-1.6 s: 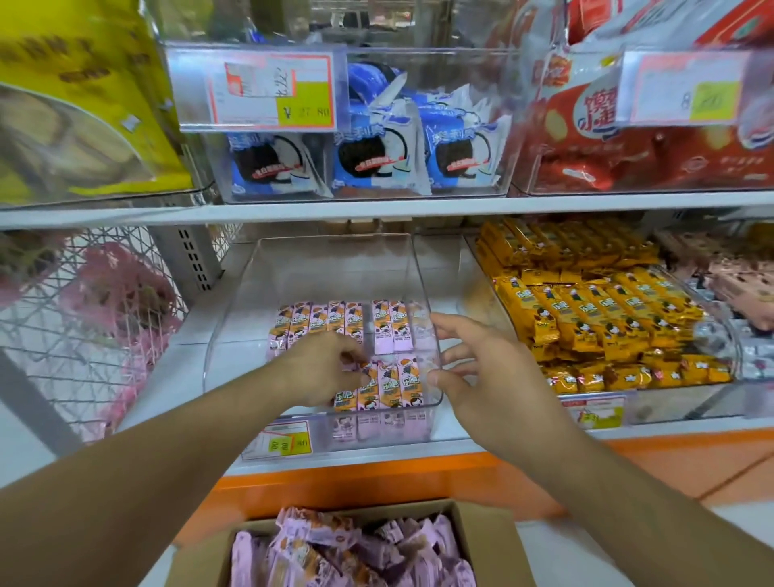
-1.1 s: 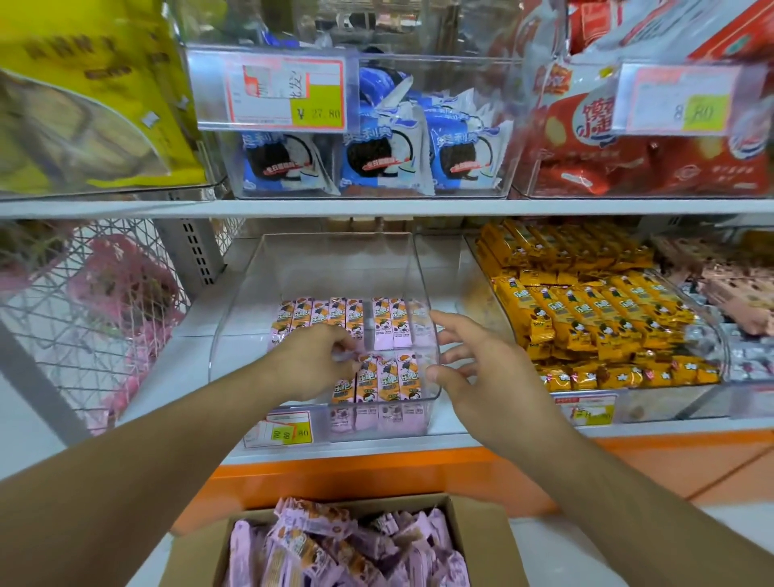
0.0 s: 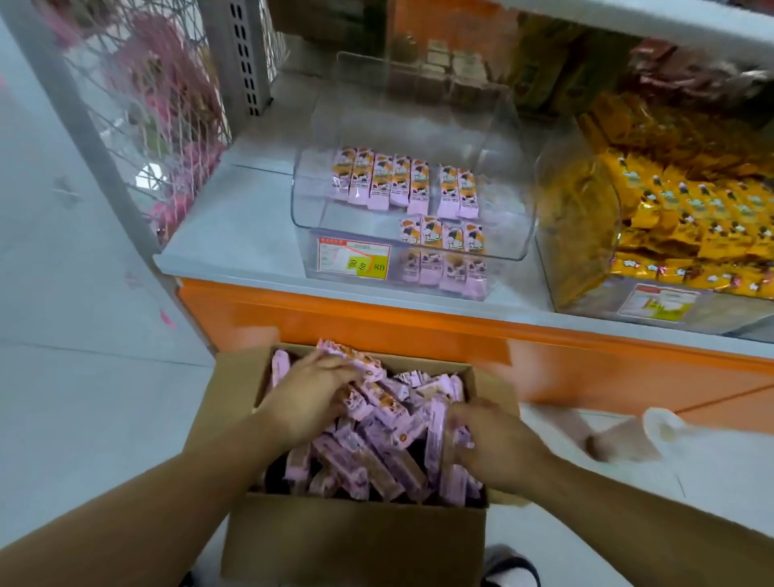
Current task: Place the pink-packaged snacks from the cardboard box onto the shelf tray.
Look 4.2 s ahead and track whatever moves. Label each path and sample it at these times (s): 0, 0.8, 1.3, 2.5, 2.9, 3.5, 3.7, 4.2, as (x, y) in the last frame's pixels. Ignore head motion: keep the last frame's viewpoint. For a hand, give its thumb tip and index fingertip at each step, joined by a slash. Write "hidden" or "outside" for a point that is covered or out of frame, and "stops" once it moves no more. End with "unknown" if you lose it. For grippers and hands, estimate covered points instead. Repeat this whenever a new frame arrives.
pink snack packet: (351, 359) (407, 318) hidden (437, 210) (368, 137) (358, 212) stops
pink snack packet: (440, 438) (476, 322) (519, 232) (457, 270) (407, 179) (391, 241) (387, 232) (390, 220)
left hand: (347, 403)/(367, 371) (402, 320)/(368, 293) (351, 287)/(379, 213) (452, 340)/(419, 231) (327, 217)/(298, 104) (322, 215)/(301, 105) (324, 217)/(302, 112) (284, 345)/(288, 309)
right hand: (450, 447)/(443, 430) (519, 338)/(500, 295) (528, 268)/(535, 217) (430, 233)/(439, 215) (397, 144)/(399, 136) (372, 222)/(377, 214) (379, 206)/(385, 198) (398, 386)/(390, 376)

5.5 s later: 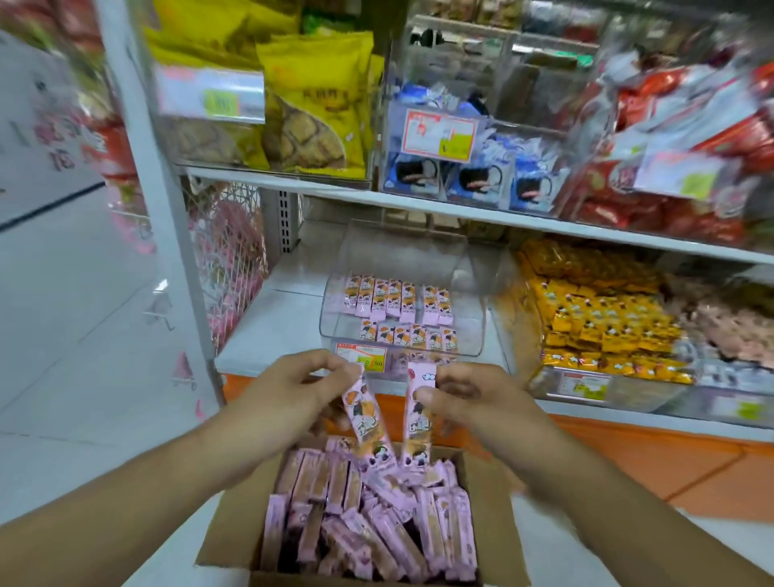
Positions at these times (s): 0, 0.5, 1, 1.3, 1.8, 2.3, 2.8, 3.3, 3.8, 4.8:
pink snack packet: (366, 419) (381, 406) (369, 403) (384, 309) (341, 315) (342, 325) stops
pink snack packet: (418, 414) (411, 401) (391, 406) (399, 312) (354, 313) (355, 319) (357, 319) (358, 322) (358, 321) (358, 328)
left hand: (360, 368)/(354, 390) (395, 401)/(391, 383) (396, 405)/(388, 386) (352, 327)/(344, 293) unknown
right hand: (417, 390)/(425, 409) (403, 364)/(400, 342) (384, 376)/(384, 350) (399, 293)/(398, 281) (343, 294)/(346, 288) (345, 297)/(350, 290) (350, 302)/(360, 295) (349, 320)/(354, 297) (351, 318)/(358, 296) (349, 326)/(355, 306)

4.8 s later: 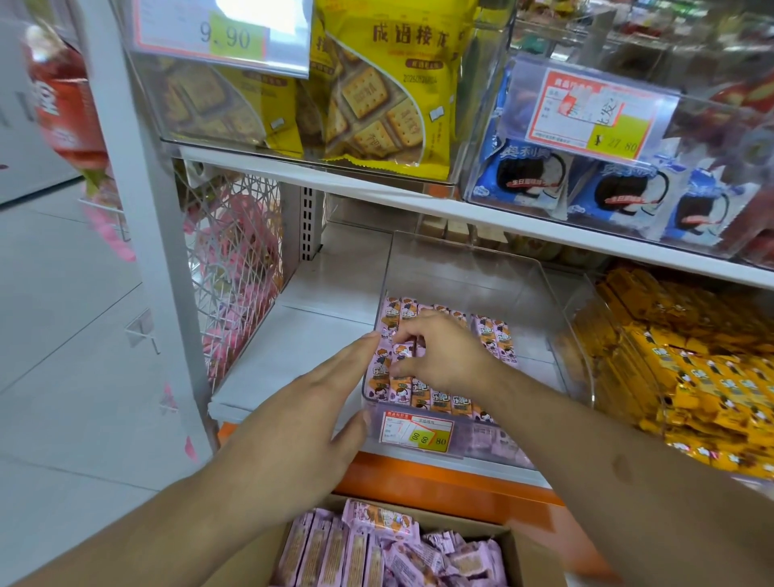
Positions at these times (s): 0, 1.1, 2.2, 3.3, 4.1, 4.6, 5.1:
pink snack packet: (381, 520) (381, 520) (384, 524) (451, 548) (479, 515) (434, 321) (391, 316)
pink snack packet: hidden hidden (418, 585) (568, 552) (537, 530) (460, 328) (410, 318)
left hand: (371, 402)/(379, 314) (371, 409)/(378, 317) (367, 535)/(362, 495) outside/(419, 531) outside/(486, 530) (387, 380)/(383, 301) (376, 388)/(390, 317)
right hand: (386, 370)/(393, 342) (403, 366)/(400, 338) outside/(416, 562) (615, 566)/(594, 516) (487, 528)/(503, 434) (444, 301)/(455, 290) (397, 304)/(408, 281)

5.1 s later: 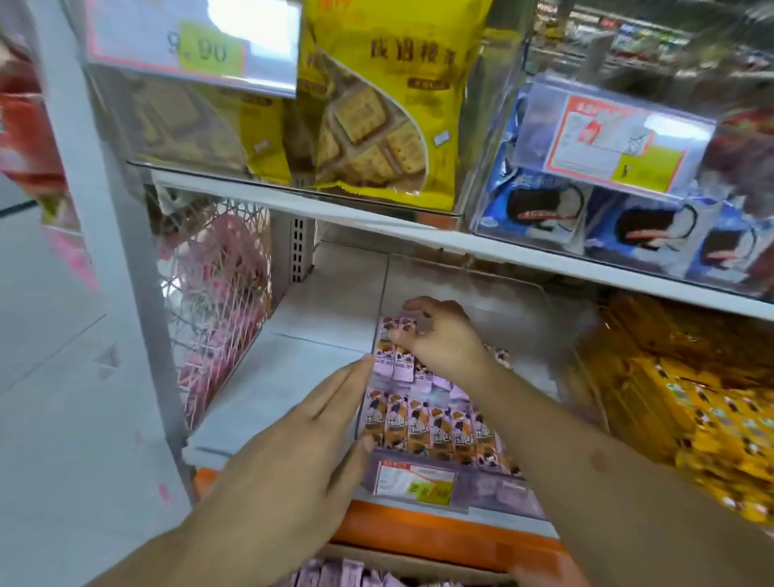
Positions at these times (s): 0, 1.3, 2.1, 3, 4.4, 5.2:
pink snack packet: hidden hidden outside (429, 585) (407, 362) (377, 400)
pink snack packet: hidden hidden outside (543, 503) (425, 389) (402, 408)
left hand: (369, 445)/(385, 361) outside outside (444, 578)/(429, 557) (390, 456)/(378, 358) (388, 463)/(371, 358)
right hand: (391, 332)/(403, 307) outside outside (609, 570)/(643, 555) (423, 339)/(430, 330) (385, 395)/(389, 363)

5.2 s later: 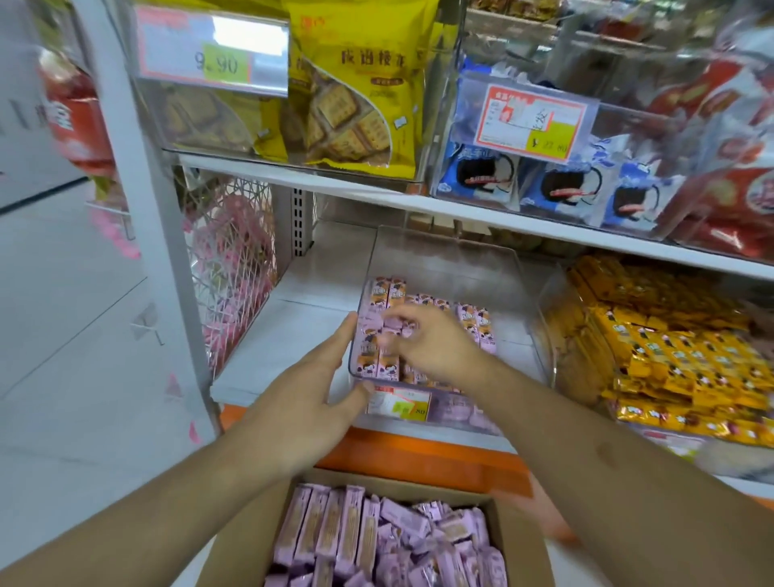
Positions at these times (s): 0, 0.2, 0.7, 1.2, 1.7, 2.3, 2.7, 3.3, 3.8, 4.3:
pink snack packet: (369, 346) (381, 358) stops
pink snack packet: (389, 351) (402, 360) stops
pink snack packet: hidden hidden hidden (352, 520) (351, 521) (382, 537) (486, 557) (423, 470) (431, 488) (473, 303)
pink snack packet: hidden hidden outside (405, 583) (413, 558) (456, 551) (560, 527) (536, 460) (539, 416) (574, 326)
left hand: (373, 380)/(358, 300) (353, 412)/(338, 328) (350, 549)/(358, 504) (362, 536)/(367, 495) (361, 561)/(363, 535) (372, 544)/(377, 516) outside/(472, 542) (431, 474)/(431, 494) (449, 480)/(427, 444) (485, 302)/(465, 295)
right hand: (375, 339)/(378, 315) (434, 335)/(425, 321) outside/(365, 573) (408, 574)/(396, 547) (411, 550)/(409, 515) (447, 514)/(430, 512) (516, 472)/(521, 441) (532, 433)/(516, 387) (583, 437)/(612, 442) (606, 334)/(608, 351)

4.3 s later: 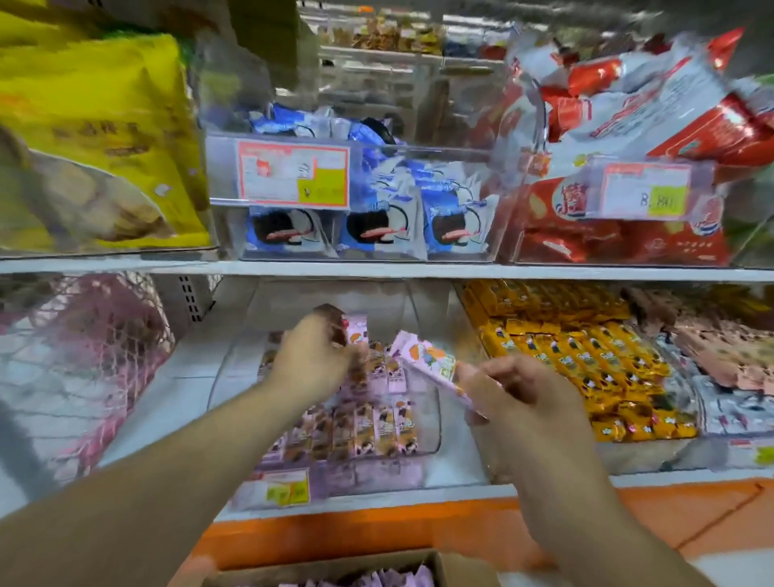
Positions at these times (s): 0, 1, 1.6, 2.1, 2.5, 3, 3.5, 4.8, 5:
pink snack packet: (356, 349) (362, 350) (364, 359) (368, 361) (367, 359) (366, 366) (367, 353) (367, 368) (367, 366)
pink snack packet: (433, 364) (416, 385) (414, 381) (415, 382) stops
left hand: (368, 345)/(345, 342) (364, 332)/(355, 330) (363, 334)/(356, 320) (382, 388)/(369, 347) (376, 370)/(371, 330) (376, 381)/(368, 338) (365, 367)/(371, 352) (362, 384)/(369, 347) (368, 376)/(370, 344)
right hand: (463, 368)/(469, 386) (418, 386)/(441, 406) (425, 387)/(442, 407) (432, 386)/(447, 405) (430, 388)/(446, 405) (430, 391)/(447, 408) (433, 393)/(448, 409) stops

